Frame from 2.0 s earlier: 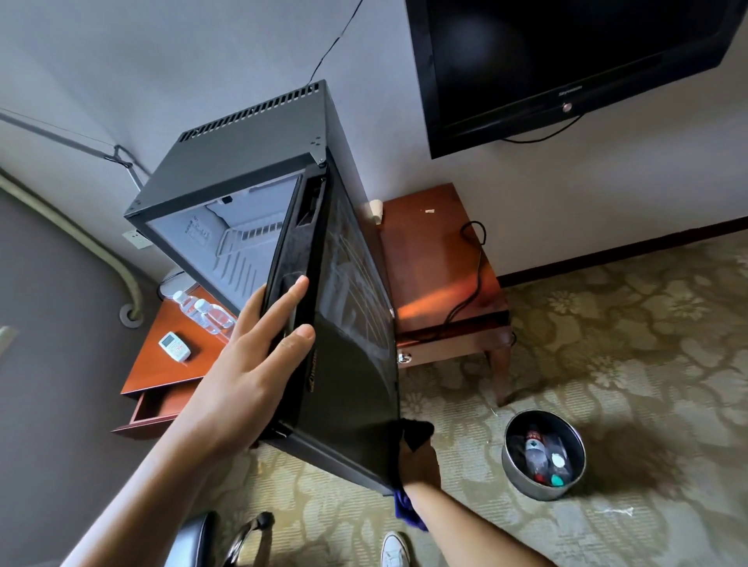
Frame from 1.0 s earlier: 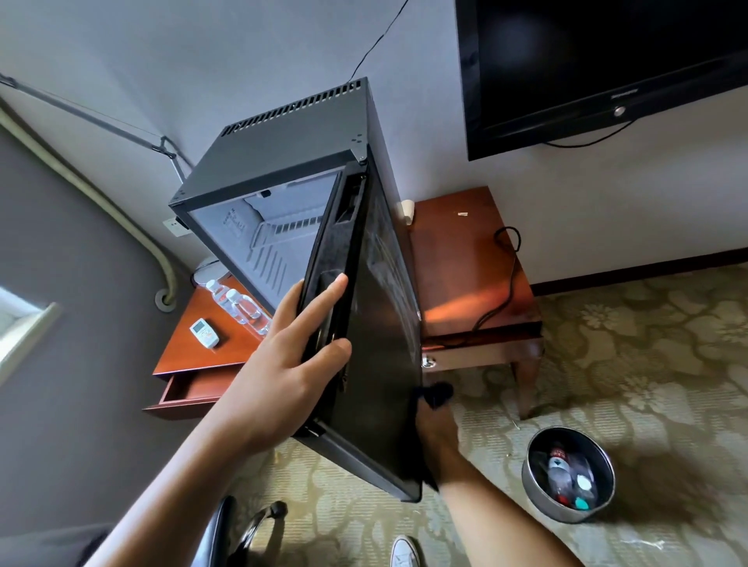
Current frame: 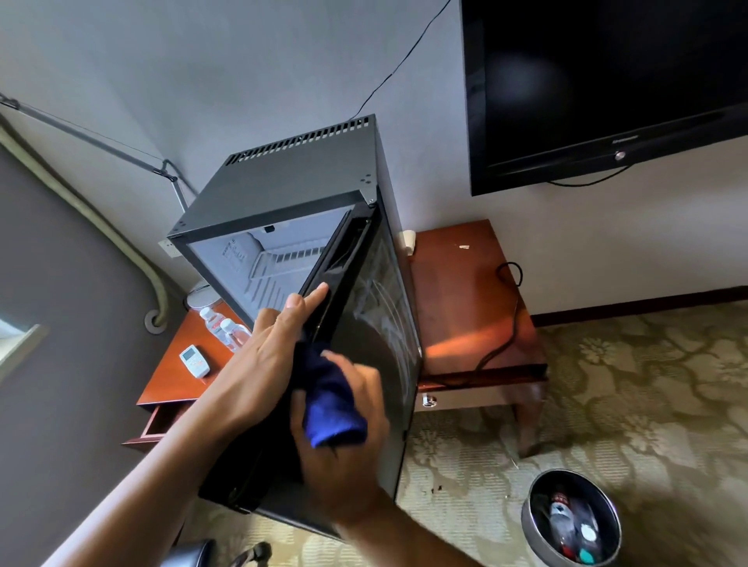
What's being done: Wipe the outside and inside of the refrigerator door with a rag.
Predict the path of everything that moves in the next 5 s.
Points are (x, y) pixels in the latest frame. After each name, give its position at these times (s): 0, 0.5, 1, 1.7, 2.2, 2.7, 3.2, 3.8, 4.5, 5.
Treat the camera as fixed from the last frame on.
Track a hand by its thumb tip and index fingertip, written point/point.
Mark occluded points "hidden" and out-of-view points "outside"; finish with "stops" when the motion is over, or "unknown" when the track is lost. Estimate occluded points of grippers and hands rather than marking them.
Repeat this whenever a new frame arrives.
blue rag: (327, 403) (410, 191) (319, 452) (382, 338) (419, 394) (432, 340) (417, 283) (401, 258) hidden hidden
black mini refrigerator door: (345, 374) (323, 367) (339, 365) (308, 369) (332, 356) (348, 329) (350, 332) (336, 318) hidden hidden
left hand: (303, 291)/(336, 277) (300, 303)/(320, 278) (303, 307)/(308, 272) (341, 275)/(371, 225) (343, 276)/(374, 226) (351, 276)/(380, 225) (361, 254)/(384, 219) (333, 222)/(368, 220) unknown
right hand: (298, 390)/(327, 354) (394, 192)/(400, 204) (288, 450)/(309, 420) (367, 329)/(382, 329) (408, 381)/(419, 393) (424, 335)/(435, 346) (407, 270)/(411, 287) (387, 246)/(397, 256) unknown

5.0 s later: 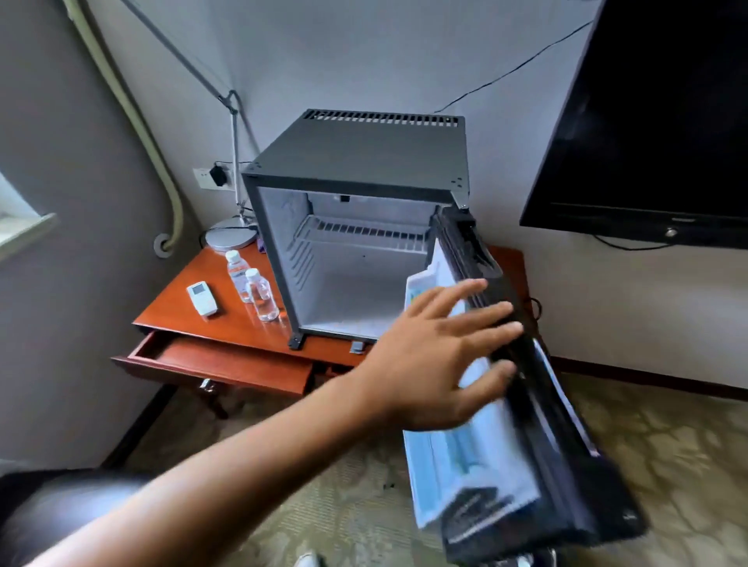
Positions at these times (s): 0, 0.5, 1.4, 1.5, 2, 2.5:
blue rag: hidden hidden (467, 296) (467, 302) (558, 338) (474, 330)
black mini refrigerator door: hidden hidden (545, 344) (539, 349) (523, 334) (516, 326)

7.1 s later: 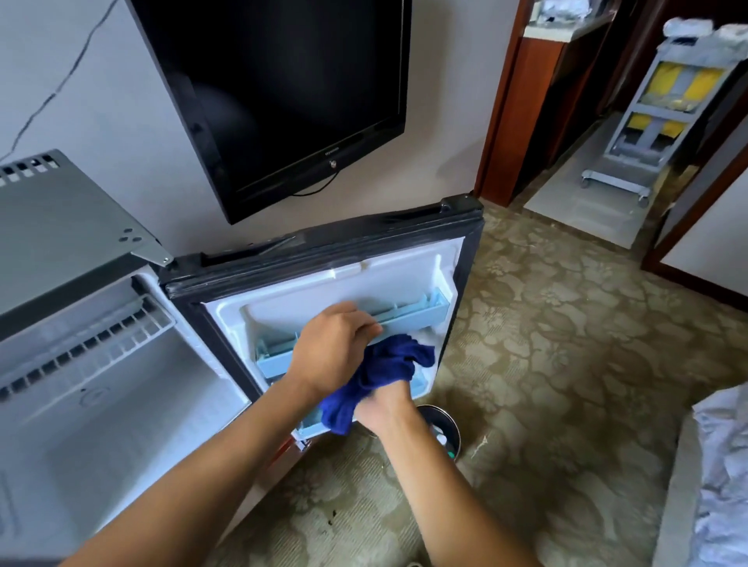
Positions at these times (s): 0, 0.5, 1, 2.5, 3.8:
blue rag: hidden hidden (343, 373) (387, 419) (380, 423)
black mini refrigerator door: (339, 310) (348, 324) (341, 318) (336, 358) (329, 363)
left hand: (375, 325)/(372, 337) (378, 337)/(370, 347) (336, 336)/(339, 340) (321, 364)/(326, 371) (319, 366)/(322, 374)

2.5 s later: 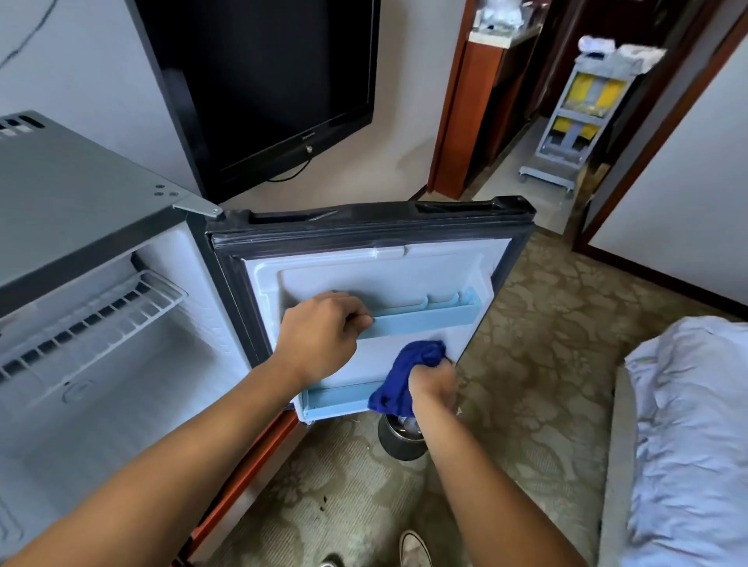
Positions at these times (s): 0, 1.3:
right hand: (424, 369)/(430, 364) (408, 389)/(420, 359)

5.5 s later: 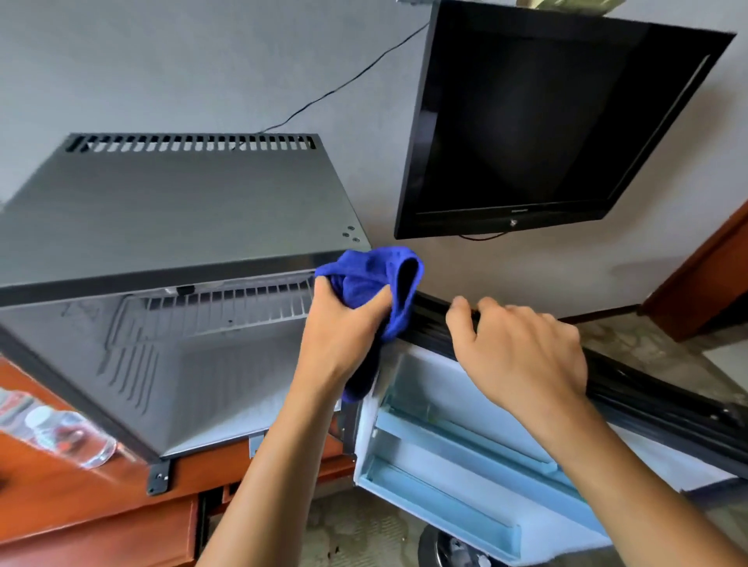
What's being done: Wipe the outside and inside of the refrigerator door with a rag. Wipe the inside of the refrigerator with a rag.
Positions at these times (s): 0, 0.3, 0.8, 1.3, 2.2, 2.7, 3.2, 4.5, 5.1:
blue rag: (374, 292) (349, 330) (365, 316) (361, 326) (623, 488) outside (341, 514) (262, 397) (268, 386)
black mini refrigerator door: (503, 438) (498, 419) (473, 419) (493, 433) (580, 551) outside (496, 529) (195, 372) (195, 372)
left hand: (370, 293)/(366, 305) (353, 305)/(357, 317) (365, 300)/(368, 286) (370, 321)/(376, 287) outside/(747, 515) outside (303, 424)/(320, 417) (153, 424)/(170, 403) (126, 291)/(136, 212)
right hand: (459, 299)/(479, 325) (460, 297)/(481, 327) (462, 304)/(485, 338) (525, 315)/(508, 334) outside/(707, 393) outside/(697, 463) (649, 517)/(653, 440) (263, 379)/(290, 339) (255, 382)/(275, 348)

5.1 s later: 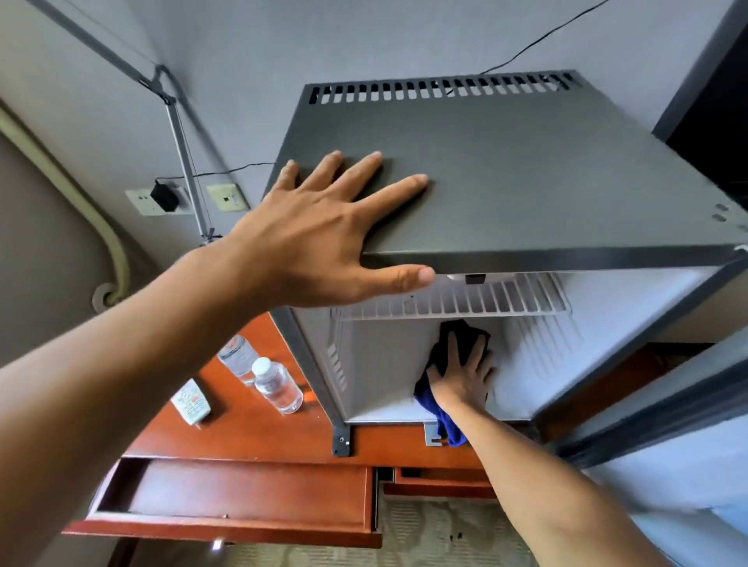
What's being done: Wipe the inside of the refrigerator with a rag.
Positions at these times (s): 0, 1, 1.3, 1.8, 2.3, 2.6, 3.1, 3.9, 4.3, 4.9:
blue rag: (446, 374) (366, 367) (472, 374) (364, 373) (343, 360) (339, 372) (365, 406) (360, 324) (500, 328) (508, 360)
left hand: (429, 276)/(424, 171) (432, 276)/(430, 165) (436, 275)/(435, 162) (436, 276)/(434, 163) (427, 272)/(425, 162) (427, 273)/(424, 164) (378, 211)/(409, 177) (389, 206)/(415, 168) (385, 202)/(402, 170) (524, 288)/(519, 283)
right hand: (433, 367)/(456, 334) (353, 363)/(358, 334) (466, 383)/(480, 351) (378, 357)/(370, 341) (354, 306)/(350, 296) (355, 306)/(352, 292) (380, 377)/(382, 339) (343, 291)/(355, 252) (523, 292)/(536, 276) (503, 336)/(497, 307)

